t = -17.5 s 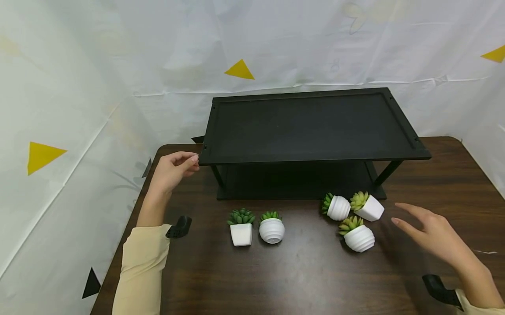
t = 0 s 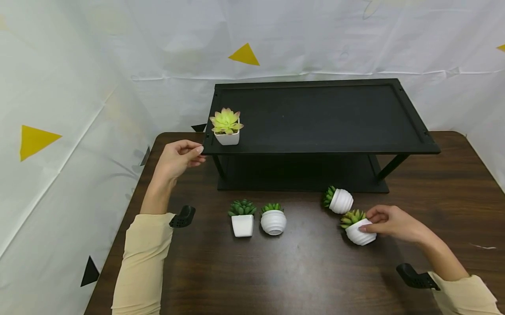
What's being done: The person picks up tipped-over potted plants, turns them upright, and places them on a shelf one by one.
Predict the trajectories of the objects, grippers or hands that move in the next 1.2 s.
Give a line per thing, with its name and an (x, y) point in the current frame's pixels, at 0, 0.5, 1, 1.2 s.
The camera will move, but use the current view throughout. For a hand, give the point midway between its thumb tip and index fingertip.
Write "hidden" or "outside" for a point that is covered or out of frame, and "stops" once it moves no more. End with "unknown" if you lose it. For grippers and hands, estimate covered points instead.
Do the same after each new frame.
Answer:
reddish succulent in round ribbed white pot: (358, 228) (362, 226) (371, 217) (370, 212)
right hand: (359, 220) (364, 220) (371, 212) (372, 207)

